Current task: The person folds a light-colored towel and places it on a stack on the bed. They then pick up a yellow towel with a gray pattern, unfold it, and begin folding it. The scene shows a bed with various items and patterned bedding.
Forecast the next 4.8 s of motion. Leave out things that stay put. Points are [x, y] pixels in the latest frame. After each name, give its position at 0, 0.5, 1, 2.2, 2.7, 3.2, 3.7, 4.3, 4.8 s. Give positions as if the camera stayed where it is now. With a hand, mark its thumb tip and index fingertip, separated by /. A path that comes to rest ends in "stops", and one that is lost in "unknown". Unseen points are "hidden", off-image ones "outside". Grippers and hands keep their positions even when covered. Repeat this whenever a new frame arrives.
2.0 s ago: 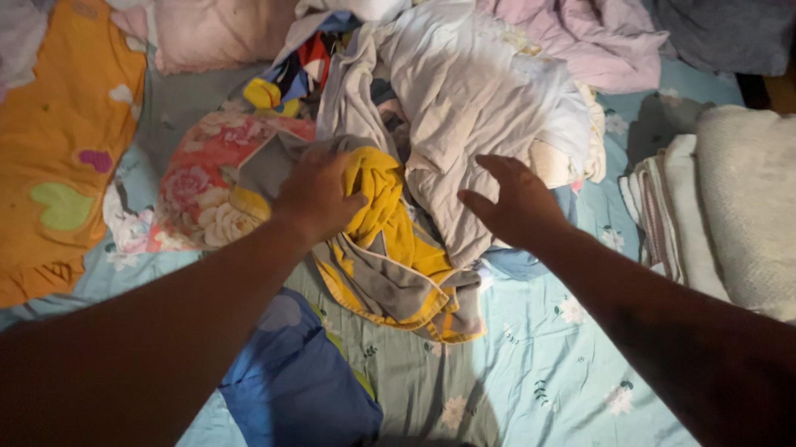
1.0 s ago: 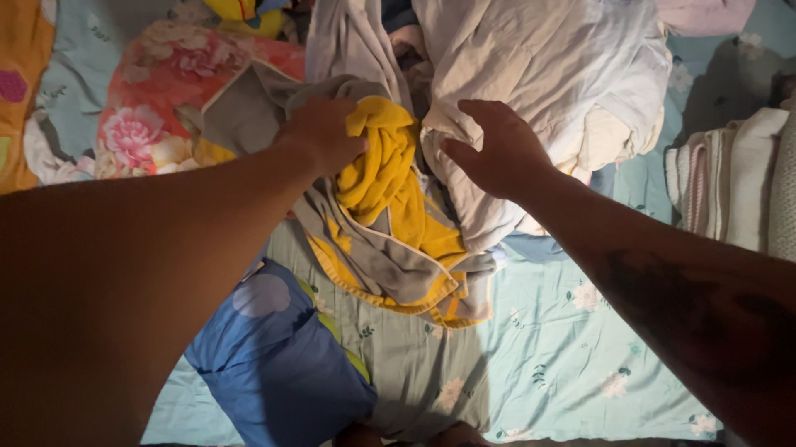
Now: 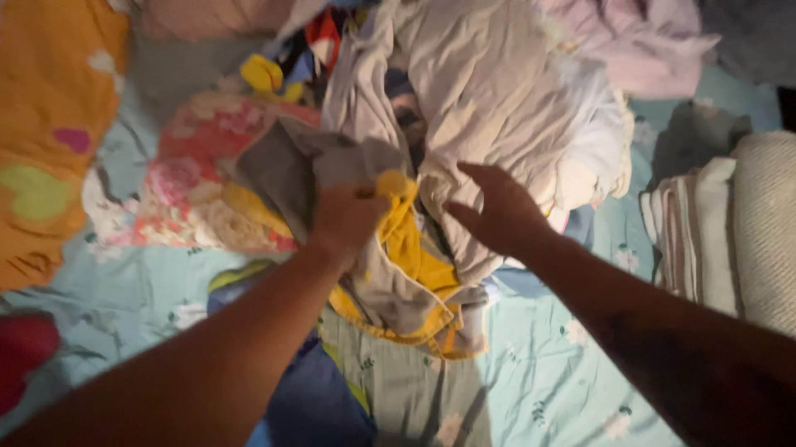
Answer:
yellow and gray patterned towel: [379, 248] [414, 278] [466, 245] [490, 199] [464, 226] [480, 291] [495, 319] [527, 337] [491, 277]
left hand: [386, 202]/[380, 194] [463, 193]/[460, 182] [429, 188]/[415, 167] [224, 67]/[227, 55] outside [547, 152]/[526, 132] [564, 193]/[547, 174] [553, 178]/[540, 168] [345, 2]/outside
right hand: [449, 208]/[463, 163] [467, 206]/[467, 156] [584, 143]/[564, 119] [791, 99]/[778, 82] [643, 149]/[642, 140] [515, 179]/[509, 136] [546, 191]/[524, 170] [569, 196]/[551, 180] [545, 208]/[537, 210]

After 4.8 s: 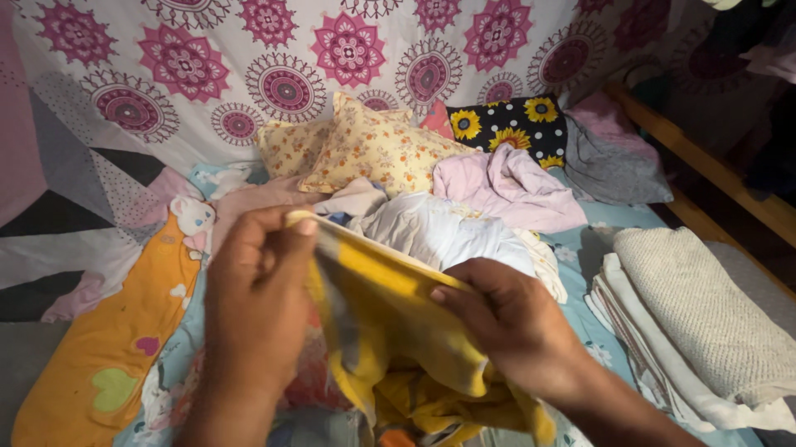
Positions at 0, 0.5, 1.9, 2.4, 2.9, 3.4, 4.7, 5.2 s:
yellow and gray patterned towel: [410, 341] [403, 348] [404, 321] [411, 335] [410, 338] [395, 315] [416, 342] [412, 333]
left hand: [307, 225]/[309, 223] [341, 234]/[342, 233] [331, 210]/[311, 207] [437, 230]/[418, 204] [400, 223]/[380, 224] [309, 203]/[290, 195] [415, 229]/[409, 216] [314, 238]/[305, 222]
right hand: [438, 297]/[441, 302] [439, 291]/[443, 297] [498, 235]/[490, 230] [451, 217]/[438, 205] [464, 263]/[474, 253] [514, 241]/[529, 225] [484, 238]/[478, 217] [553, 220]/[547, 203]

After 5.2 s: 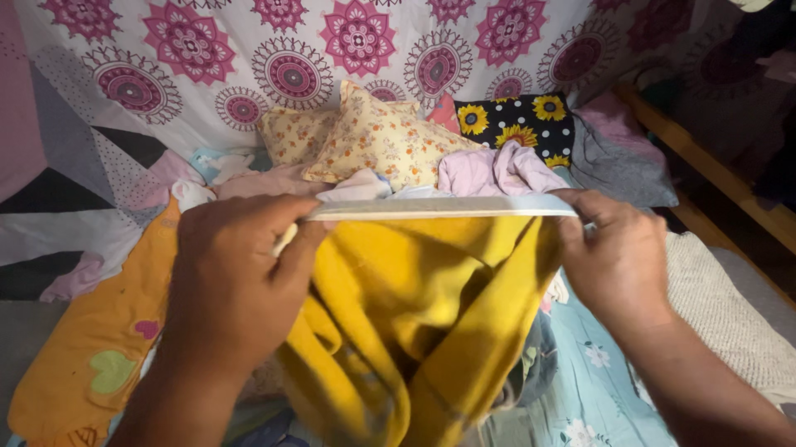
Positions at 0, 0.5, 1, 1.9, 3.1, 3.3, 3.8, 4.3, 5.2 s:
yellow and gray patterned towel: [417, 323] [432, 331] [446, 380] [425, 328] [451, 384] [451, 374] [441, 347] [424, 338] [439, 385]
left hand: [323, 222]/[314, 206] [351, 249]/[332, 202] [434, 294]/[427, 281] [324, 224]/[313, 221] [479, 280]/[445, 245] [441, 256]/[436, 247] [341, 229]/[332, 227] [286, 225]/[281, 223] [439, 266]/[434, 259]
right hand: [563, 217]/[557, 199] [549, 204]/[536, 199] [455, 289]/[440, 283] [540, 246]/[525, 236] [478, 269]/[467, 256] [483, 261]/[467, 251] [501, 252]/[513, 257] [524, 243]/[535, 249] [473, 273]/[473, 265]

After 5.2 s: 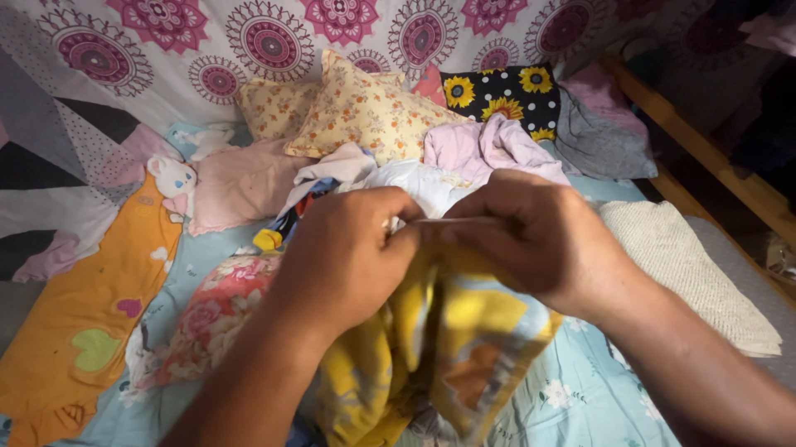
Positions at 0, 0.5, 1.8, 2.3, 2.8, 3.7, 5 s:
yellow and gray patterned towel: [423, 341] [398, 317] [403, 333] [398, 328] [398, 318] [416, 325] [422, 326]
left hand: [422, 224]/[417, 218] [374, 202]/[360, 203] [297, 213]/[284, 200] [216, 214]/[196, 210] [177, 206]/[148, 200] [302, 218]/[303, 207] [408, 196]/[398, 198]
right hand: [457, 231]/[457, 224] [480, 228]/[475, 238] [532, 182]/[529, 205] [585, 152]/[560, 157] [603, 147]/[579, 147] [552, 170]/[532, 181] [480, 206]/[449, 209]

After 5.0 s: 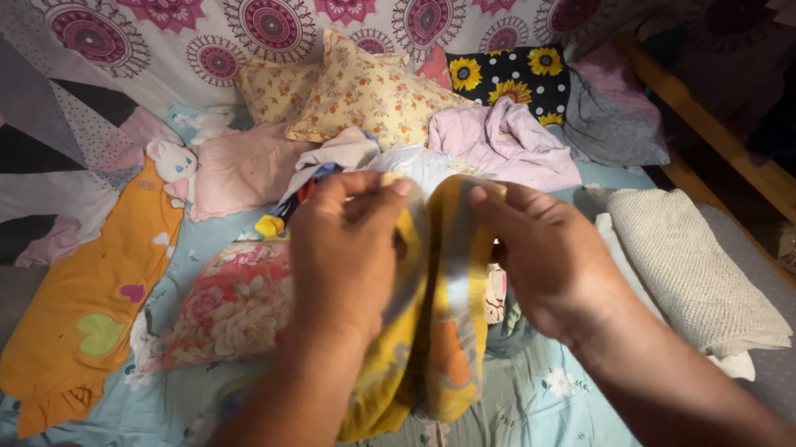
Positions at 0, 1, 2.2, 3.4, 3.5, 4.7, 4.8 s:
yellow and gray patterned towel: [420, 317] [449, 329] [444, 309] [417, 342] [414, 342] [414, 316] [417, 310]
left hand: [406, 184]/[396, 186] [442, 214]/[445, 203] [436, 277]/[419, 238] [436, 257]/[403, 256] [431, 249]/[406, 240] [406, 204]/[399, 199] [390, 208]/[384, 198]
right hand: [480, 194]/[449, 197] [468, 209]/[437, 213] [503, 189]/[477, 196] [477, 248]/[452, 211] [475, 245]/[457, 199] [476, 252]/[462, 243] [489, 230]/[471, 219]

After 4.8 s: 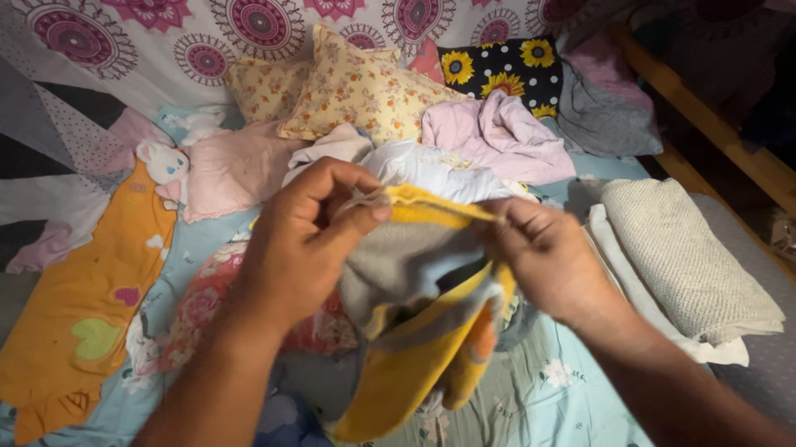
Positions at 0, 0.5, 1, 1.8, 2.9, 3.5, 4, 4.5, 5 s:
yellow and gray patterned towel: [413, 310] [436, 300] [415, 315] [423, 314] [417, 284] [398, 285] [375, 292] [383, 283] [389, 300]
left hand: [383, 209]/[377, 199] [342, 192]/[328, 179] [380, 194]/[385, 176] [385, 210]/[384, 191] [280, 174]/[271, 161] [216, 145]/[236, 133] [219, 160]/[240, 150] [225, 163]/[241, 158] [260, 164]/[220, 193]
right hand: [484, 228]/[466, 218] [482, 223]/[477, 208] [429, 285]/[420, 287] [448, 257]/[447, 253] [490, 215]/[490, 223] [477, 241]/[463, 224] [480, 259]/[468, 246] [500, 232]/[495, 206] [497, 234]/[489, 234]

